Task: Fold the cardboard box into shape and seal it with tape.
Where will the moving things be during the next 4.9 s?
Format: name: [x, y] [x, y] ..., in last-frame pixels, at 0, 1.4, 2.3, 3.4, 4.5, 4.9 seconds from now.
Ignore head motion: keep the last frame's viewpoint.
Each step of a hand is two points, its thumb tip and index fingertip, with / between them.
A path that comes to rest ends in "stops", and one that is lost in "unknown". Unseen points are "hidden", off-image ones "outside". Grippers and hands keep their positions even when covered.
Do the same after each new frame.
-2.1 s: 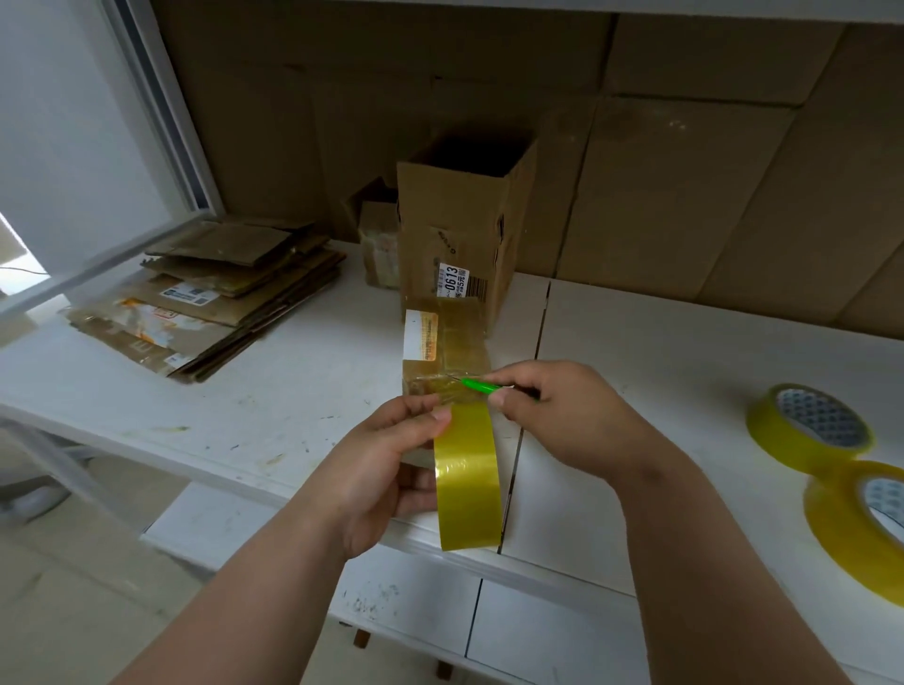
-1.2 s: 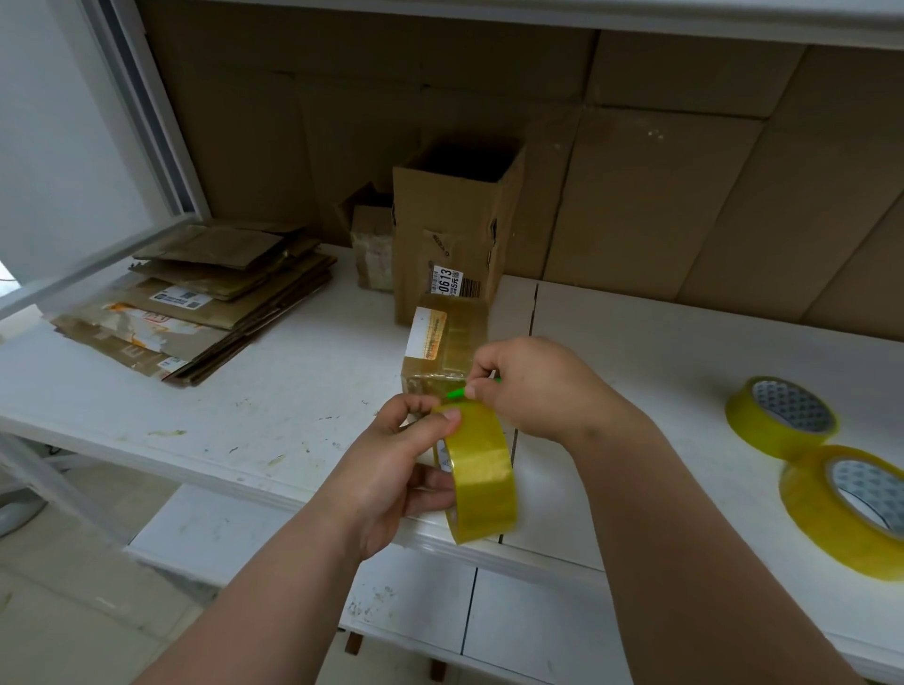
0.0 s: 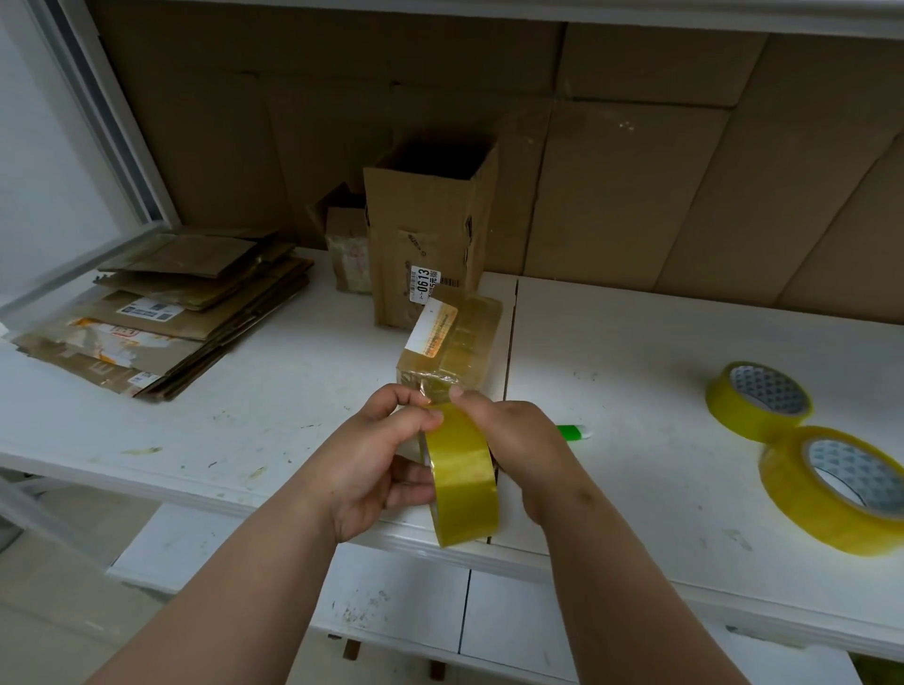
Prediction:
small taped cardboard box: [449, 350] [449, 350] [387, 351] [406, 332] [415, 357] [415, 357]
yellow packing tape roll: [460, 473] [465, 452] [482, 452] [489, 446] [444, 438] [480, 478]
left hand: [443, 413]/[435, 405] [455, 417]/[438, 383] [397, 362]/[379, 322] [454, 366]/[453, 354] [406, 345]/[406, 356] [352, 324]/[367, 348]
right hand: [450, 387]/[454, 435] [452, 387]/[448, 384] [476, 382]/[472, 383] [478, 384]/[474, 384] [455, 496]/[451, 448] [496, 415]/[498, 456]

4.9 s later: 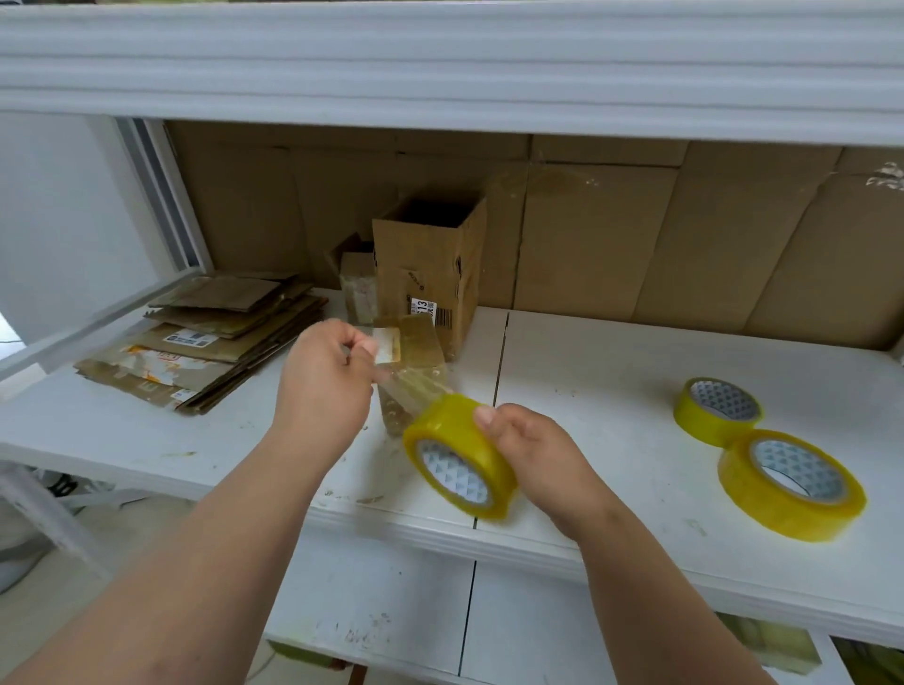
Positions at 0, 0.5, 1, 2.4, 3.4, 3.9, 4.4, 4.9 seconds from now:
small taped cardboard box: [411, 370] [411, 370] [411, 370] [421, 359] [390, 361] [399, 367] [416, 369] [412, 367]
yellow packing tape roll: [460, 456] [487, 424] [516, 381] [488, 394] [436, 424] [425, 437] [436, 453] [440, 452]
left hand: [361, 335]/[371, 352] [303, 323]/[315, 334] [326, 349]/[326, 359] [367, 379]/[397, 369] [391, 385]/[370, 349] [392, 372]/[367, 346] [399, 367]/[370, 337] [368, 375]/[351, 397]
right hand: [471, 402]/[477, 443] [484, 397]/[497, 416] [488, 341]/[497, 352] [437, 368]/[477, 370] [414, 405]/[415, 391] [438, 425]/[427, 425] [444, 434]/[433, 434] [443, 426]/[431, 427]

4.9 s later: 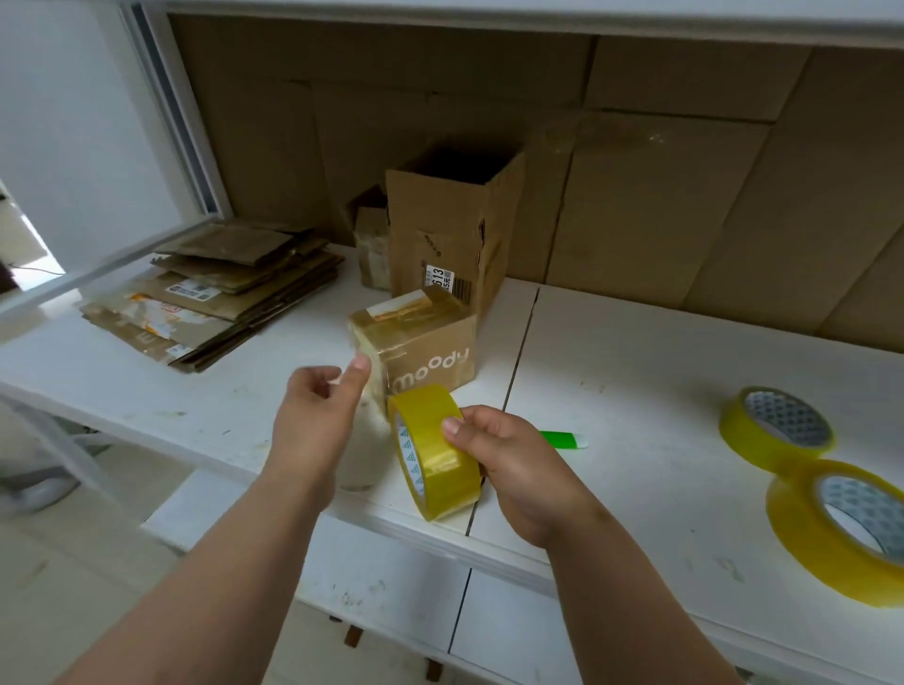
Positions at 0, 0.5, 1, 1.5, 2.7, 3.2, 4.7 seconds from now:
green utility knife: [558, 441] [521, 440] [523, 391] [432, 366] [482, 404] hidden hidden
left hand: [361, 353]/[345, 375] [406, 393]/[411, 399] [410, 398]/[413, 395] [404, 392]/[412, 396] [390, 386]/[401, 392] [400, 387]/[409, 394] [413, 358]/[406, 322]
right hand: [440, 422]/[426, 422] [500, 396]/[482, 402] [536, 396]/[527, 403] [446, 351]/[418, 357] [499, 392]/[478, 389] [404, 381]/[404, 401] [426, 378]/[430, 378]

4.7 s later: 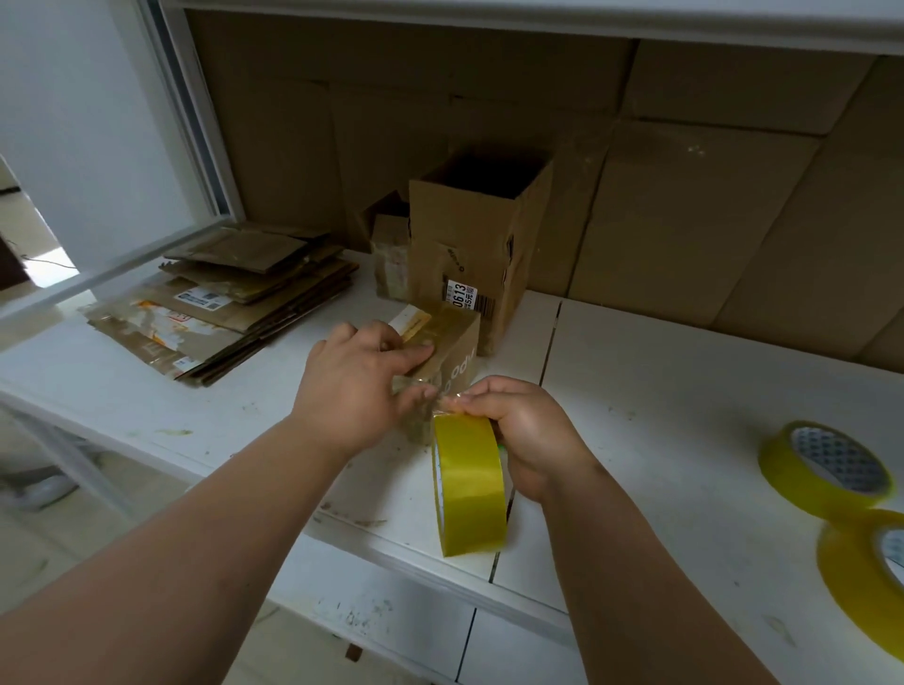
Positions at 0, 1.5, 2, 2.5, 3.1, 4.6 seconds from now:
small taped cardboard box: [435, 360] [408, 353] [407, 360] [423, 359] [416, 356] [418, 353]
yellow packing tape roll: [469, 483] [456, 462] [458, 463] [458, 462] [464, 469] [452, 447]
left hand: [436, 385]/[428, 342] [406, 373]/[407, 339] [385, 365]/[375, 368] [387, 369]/[392, 368] [411, 365]/[409, 357] [387, 372]/[392, 394]
right hand: [450, 407]/[455, 409] [437, 387]/[438, 386] [442, 388]/[441, 386] [447, 384]/[447, 388] [459, 393]/[455, 394] [492, 446]/[474, 443]

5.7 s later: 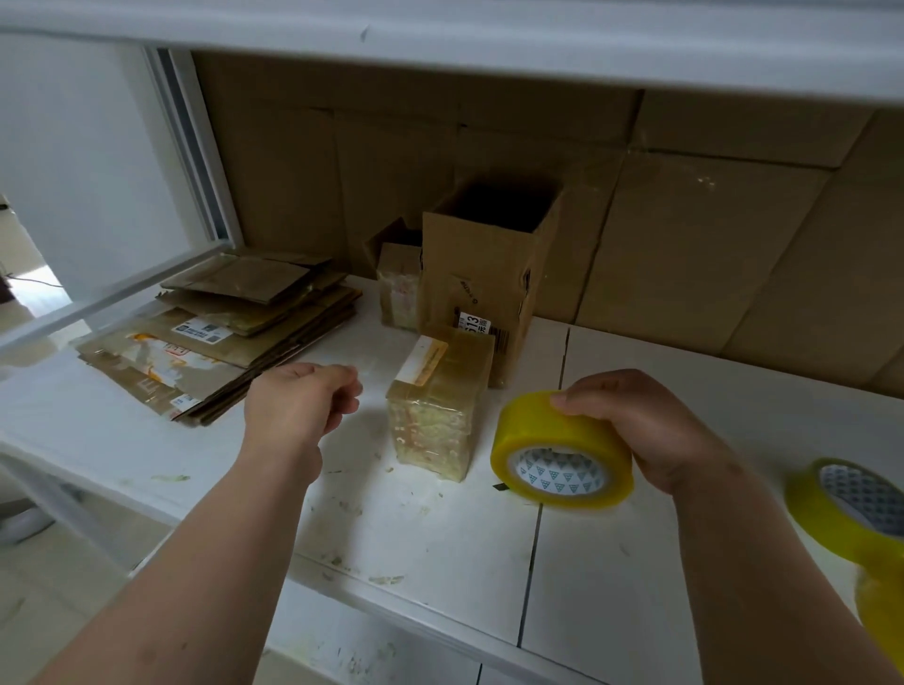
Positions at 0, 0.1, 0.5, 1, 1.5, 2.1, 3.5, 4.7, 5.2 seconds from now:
yellow packing tape roll: [561, 452] [559, 450] [554, 459] [530, 464] [527, 468] [523, 467] [448, 487] [421, 532] [419, 533]
green utility knife: [503, 487] [503, 487] [503, 487] [503, 487] [503, 487] [503, 487] [503, 487] [503, 487] [530, 481]
left hand: [349, 373]/[352, 379] [347, 373]/[350, 378] [358, 397]/[361, 409] [383, 396]/[375, 416] [386, 409]/[408, 399] [406, 404]/[412, 403] [423, 407]/[405, 354] [410, 428]/[382, 434] [397, 440]/[393, 460]
right hand: [546, 399]/[554, 415] [543, 399]/[549, 412] [531, 412]/[539, 423] [479, 405]/[514, 426] [468, 424]/[484, 435] [454, 434]/[487, 436] [434, 453]/[414, 440] [424, 518]/[430, 453] [548, 486]/[529, 436]

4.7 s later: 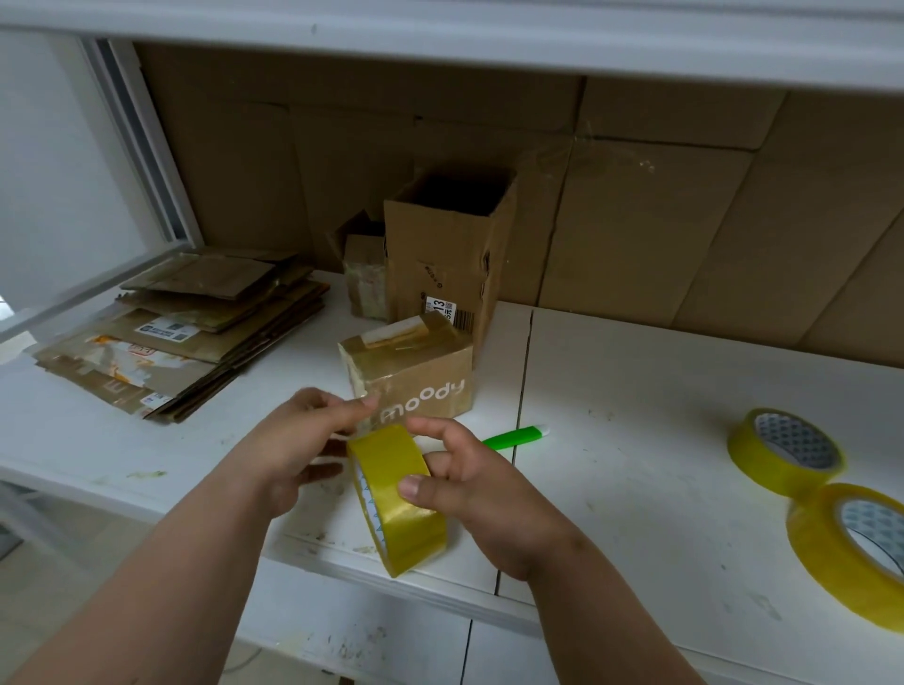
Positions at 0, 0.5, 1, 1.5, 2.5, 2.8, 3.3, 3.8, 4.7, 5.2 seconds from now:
yellow packing tape roll: [398, 497] [398, 501] [395, 503] [396, 500] [392, 501] [377, 511] [389, 510] [385, 520] [376, 515] [368, 491]
green utility knife: [513, 438] [498, 442] [444, 400] [390, 406] [401, 399] [442, 412] [465, 444] stops
left hand: [383, 405]/[357, 414] [372, 417]/[368, 436] [369, 424]/[378, 429] [374, 425]/[381, 427] [372, 431]/[378, 430] [369, 427]/[374, 431] [409, 420]/[404, 428] [392, 440]/[403, 440] [380, 427]/[390, 430] [368, 405]/[362, 415]
right hand: [401, 483]/[403, 425] [517, 452]/[497, 410] [457, 400]/[435, 396] [408, 399]/[417, 423] [415, 398]/[417, 412] [460, 411]/[443, 417] [435, 375]/[432, 331] [403, 387]/[401, 344] [407, 387]/[399, 342] [407, 379]/[408, 340]

